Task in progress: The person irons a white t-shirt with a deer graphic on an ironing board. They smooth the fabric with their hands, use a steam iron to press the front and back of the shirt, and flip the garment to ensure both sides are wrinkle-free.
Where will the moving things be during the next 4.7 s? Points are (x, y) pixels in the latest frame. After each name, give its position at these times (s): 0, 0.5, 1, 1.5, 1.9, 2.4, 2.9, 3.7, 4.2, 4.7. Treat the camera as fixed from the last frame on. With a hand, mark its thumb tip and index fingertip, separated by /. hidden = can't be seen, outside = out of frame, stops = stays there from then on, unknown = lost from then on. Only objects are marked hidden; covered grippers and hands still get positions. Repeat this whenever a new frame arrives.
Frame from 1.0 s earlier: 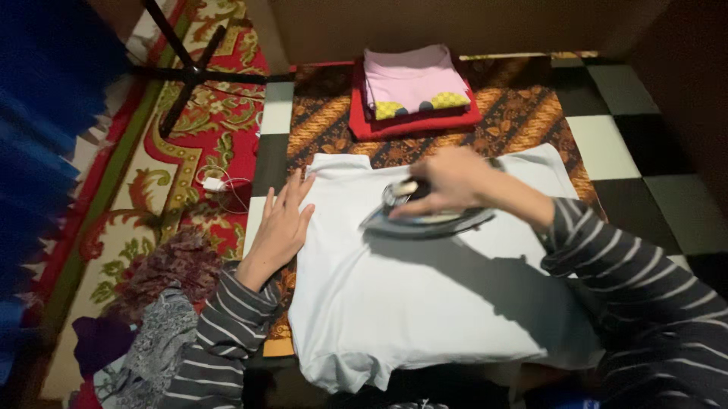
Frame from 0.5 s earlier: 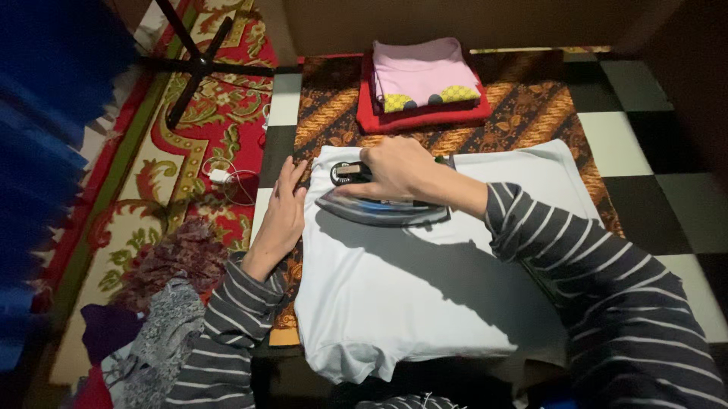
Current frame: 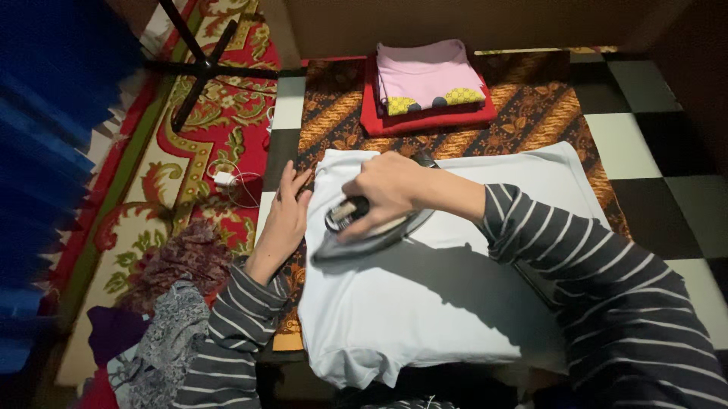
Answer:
steam iron: (373, 225) (405, 223) (586, 179) (592, 186) (677, 138) outside stops
white t-shirt: (446, 264) (446, 264) (446, 264) (446, 264) (446, 264) (446, 264) (437, 265) (469, 237) (439, 244) (439, 244)
left hand: (309, 193)/(291, 159) (320, 200)/(296, 164) (324, 201)/(302, 167) (323, 203)/(300, 167) (321, 203)/(298, 168) (324, 191)/(307, 167) (337, 162)/(301, 139) (263, 96)/(247, 34) (322, 199)/(312, 162) (305, 369)/(317, 302)
right hand: (349, 240)/(370, 202) (373, 238)/(404, 202) (551, 149)/(594, 155) (549, 145)/(588, 159) (692, 107)/(686, 133) outside (606, 175)/(608, 169) (724, 107)/outside (568, 211)/(551, 168) (567, 363)/(567, 325)

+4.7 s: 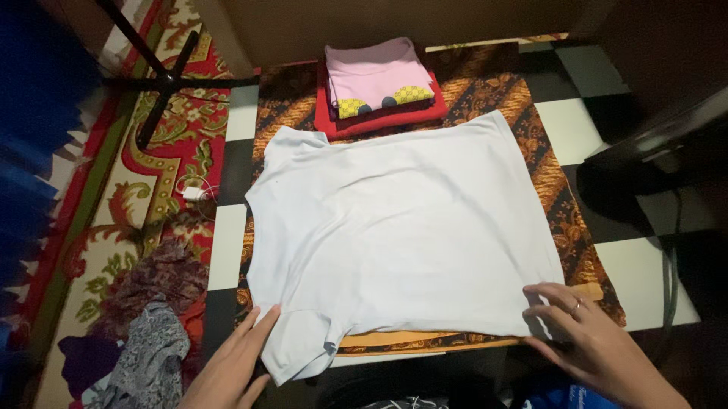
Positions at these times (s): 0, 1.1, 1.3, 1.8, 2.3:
white t-shirt: (398, 236) (414, 257) (408, 253) stops
left hand: (270, 378)/(279, 309) (241, 391)/(248, 347) (249, 356)/(257, 315) (320, 173)/(293, 146) (313, 168)/(276, 143)
right hand: (527, 347)/(525, 309) (620, 361)/(597, 332) (598, 349)/(579, 321) (483, 109)/(488, 113) (501, 120)/(505, 133)

